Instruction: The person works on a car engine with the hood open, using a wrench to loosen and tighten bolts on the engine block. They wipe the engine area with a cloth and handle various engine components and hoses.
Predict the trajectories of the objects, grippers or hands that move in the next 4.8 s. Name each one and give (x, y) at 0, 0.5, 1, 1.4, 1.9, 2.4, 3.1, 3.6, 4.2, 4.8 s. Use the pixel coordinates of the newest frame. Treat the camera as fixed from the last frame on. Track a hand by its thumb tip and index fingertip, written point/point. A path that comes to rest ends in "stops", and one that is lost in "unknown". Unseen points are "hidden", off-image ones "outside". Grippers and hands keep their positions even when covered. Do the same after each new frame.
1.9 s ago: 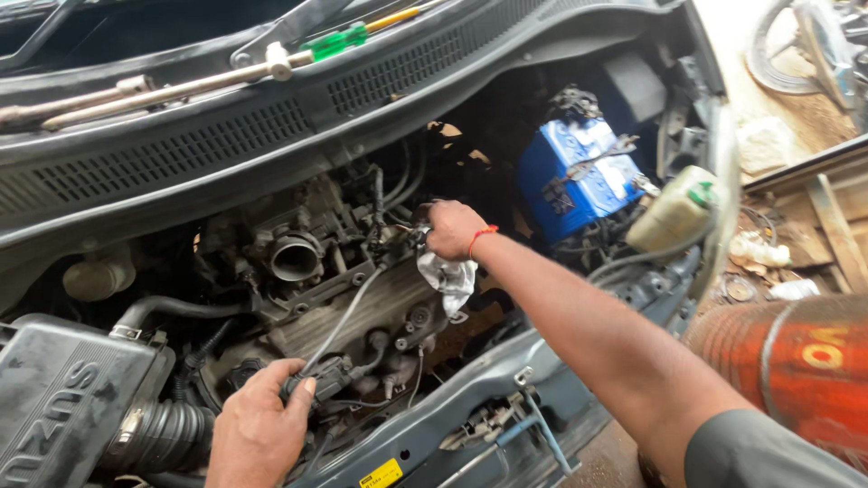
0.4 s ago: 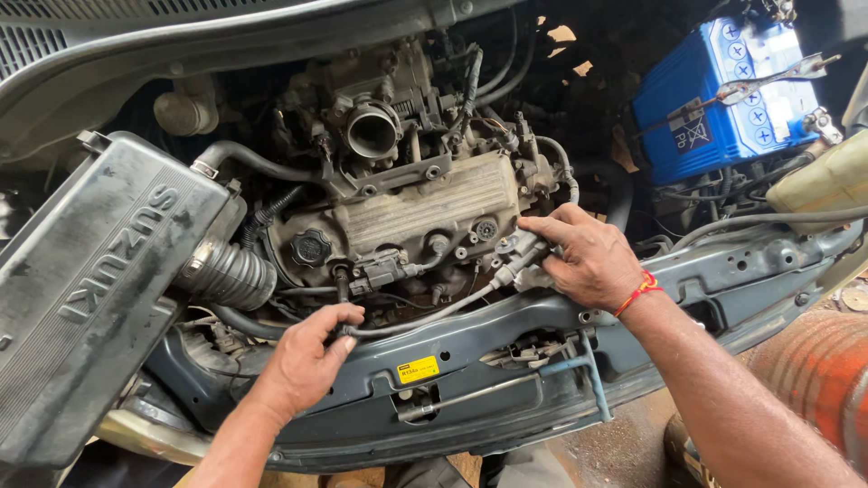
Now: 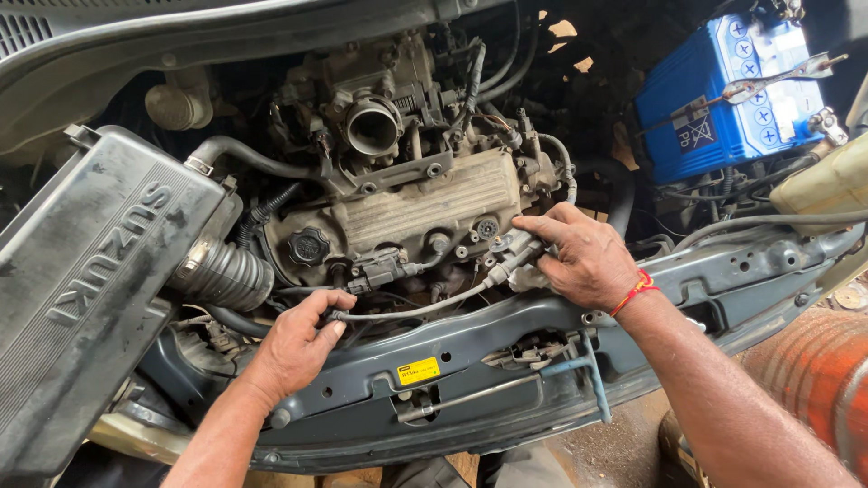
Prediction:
grey ignition coil with spark plug lead: (515, 258) (499, 255) (491, 240) (487, 241) (490, 233) (483, 226) (497, 238) (500, 244) (499, 242) (501, 236)
stained white cloth: (522, 271) (512, 272) (510, 258) (507, 257) (505, 251) (500, 245) (522, 258) (529, 263) (532, 220) (528, 251)
left hand: (341, 324)/(348, 299) (333, 302)/(338, 279) (342, 284)/(330, 267) (340, 276)/(330, 268) (336, 269)/(330, 266) (332, 271)/(326, 276) (476, 261)/(467, 228) (479, 262)/(472, 244) (482, 259)/(474, 240) (481, 251)/(473, 233)
right hand: (547, 256)/(517, 220) (531, 255)/(504, 219) (527, 238)/(503, 206) (524, 237)/(502, 206) (525, 231)/(501, 201) (516, 226)/(496, 195) (526, 249)/(520, 222) (524, 254)/(525, 233) (524, 251)/(524, 231) (522, 246)/(524, 224)

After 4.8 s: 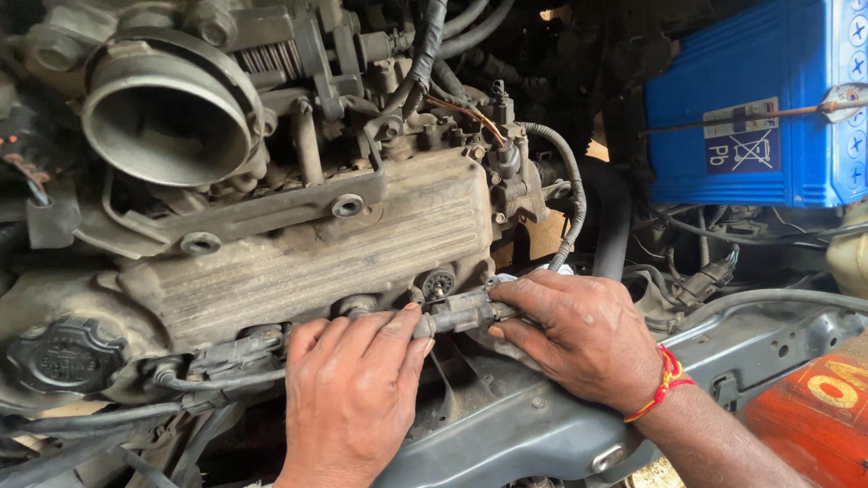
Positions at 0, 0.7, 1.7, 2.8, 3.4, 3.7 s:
grey ignition coil with spark plug lead: (461, 313) (463, 306) (462, 306) (449, 298) stops
stained white cloth: (505, 342) (504, 335) (527, 308) (485, 361) (475, 351) (487, 361)
left hand: (426, 344)/(413, 307) (427, 339)/(411, 298) (428, 333)/(409, 297) (413, 325)/(396, 295) stops
right hand: (495, 331)/(498, 290) (493, 322)/(497, 283) (503, 313)/(534, 257) (465, 319)/(501, 327) (464, 311)/(502, 317) (467, 315)/(507, 324)

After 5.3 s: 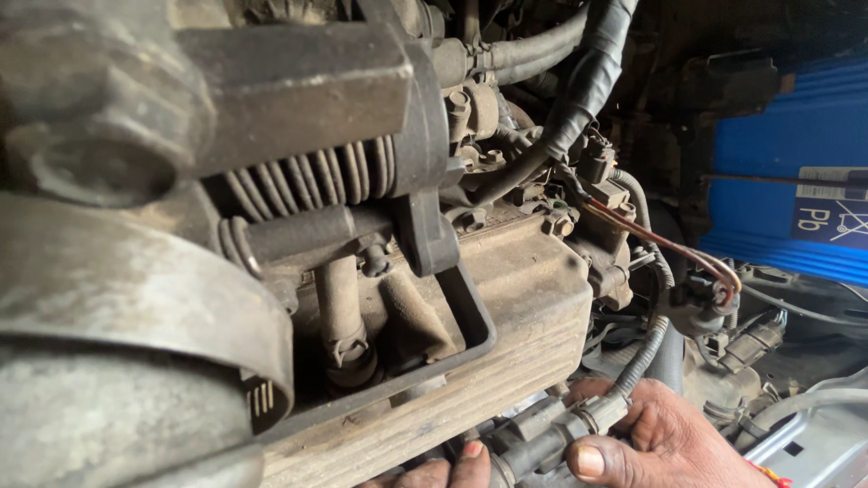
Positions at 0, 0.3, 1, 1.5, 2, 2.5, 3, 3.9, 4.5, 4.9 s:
grey ignition coil with spark plug lead: (536, 441) (532, 443) (520, 424) (506, 411) (496, 391) (536, 379) (497, 361) (497, 427) (532, 438) (524, 430)
stained white cloth: hidden hidden (546, 487) (520, 458) (506, 396) (477, 392) (457, 379) hidden hidden hidden
right hand: (582, 435)/(567, 397) (573, 442)/(561, 408) (533, 457)/(530, 433) (513, 415)/(572, 436) (494, 387)/(557, 388) (490, 381)/(536, 359) (473, 379)/(498, 344) unknown

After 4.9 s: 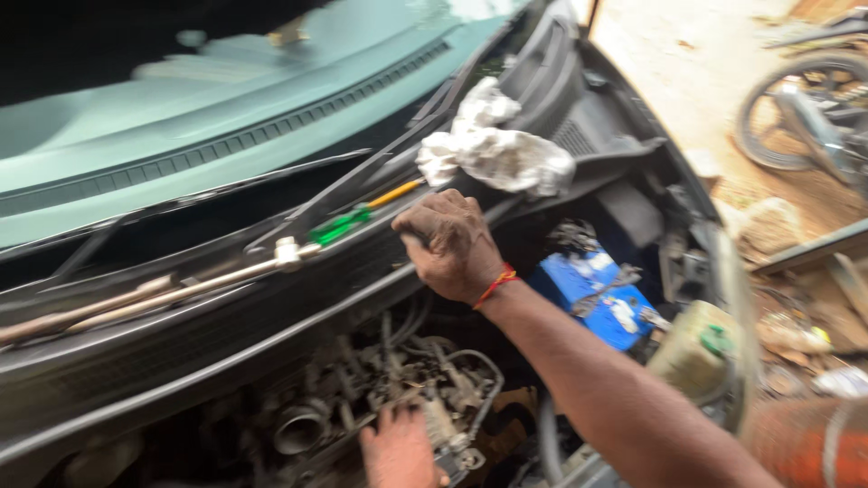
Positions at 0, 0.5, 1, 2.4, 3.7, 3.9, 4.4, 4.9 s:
grey ignition coil with spark plug lead: (452, 465) hidden hidden hidden (442, 445) (442, 449) (443, 439) (442, 438)
long metal T-handle socket wrench: (197, 287) (197, 287) (169, 313) (187, 328) stops
small metal bolt: hidden hidden hidden (124, 314) (477, 447) hidden hidden hidden
left hand: (441, 482)/(414, 410) (432, 433)/(422, 412) (446, 430)/(430, 405) (453, 415)/(440, 395) (434, 466)/(402, 395) (436, 470)/(401, 399) (435, 468)/(400, 396) (430, 462)/(401, 390)
right hand: (409, 239)/(403, 233) (349, 281)/(360, 281) (151, 328)/(185, 319) (129, 310)/(151, 299) (488, 446)/(484, 435) (474, 446)/(470, 435) (464, 441)/(463, 435) (459, 436)/(468, 434)

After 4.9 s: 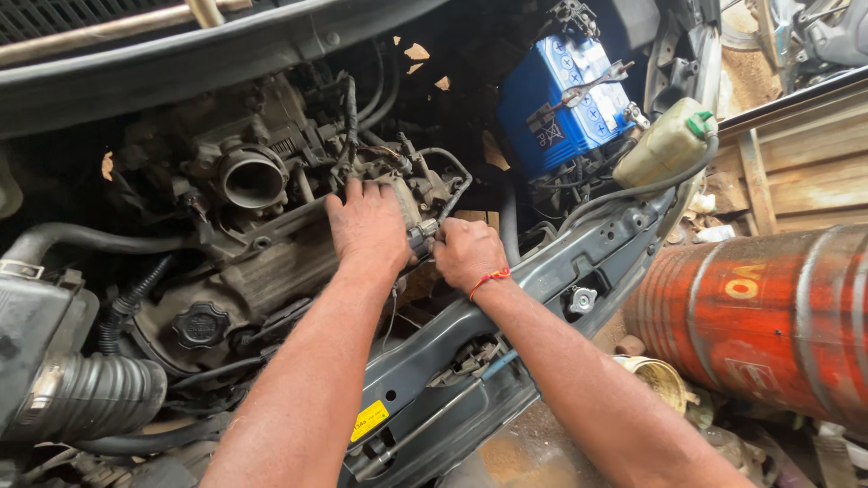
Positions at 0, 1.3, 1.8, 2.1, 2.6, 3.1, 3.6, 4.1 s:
left hand: (407, 261)/(382, 190) (403, 252)/(411, 234) (406, 257)/(414, 235) (408, 258)/(412, 239) (411, 257)/(414, 244) (411, 259)/(416, 238) (409, 255)/(410, 230) (410, 253)/(410, 229)

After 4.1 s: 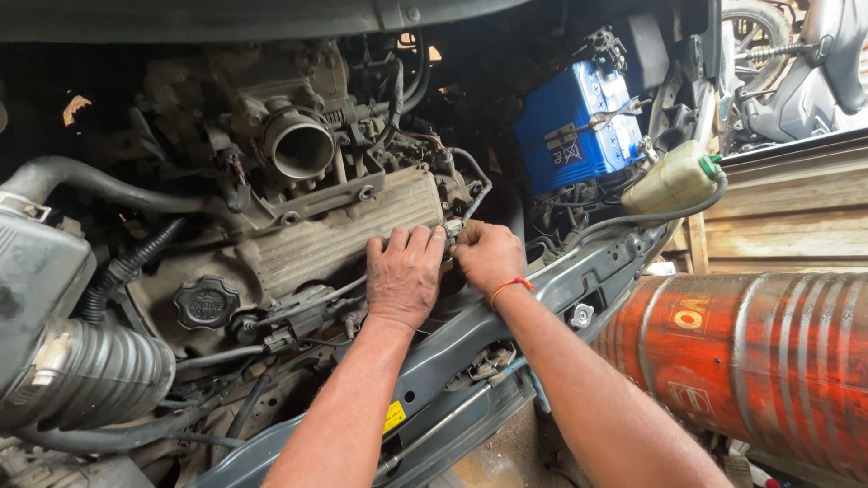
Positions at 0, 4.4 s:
grey ignition coil with spark plug lead: (449, 236) (441, 253)
left hand: (434, 254)/(438, 229) (432, 275)/(436, 232)
right hand: (454, 248)/(463, 249) (493, 415)/(492, 411)

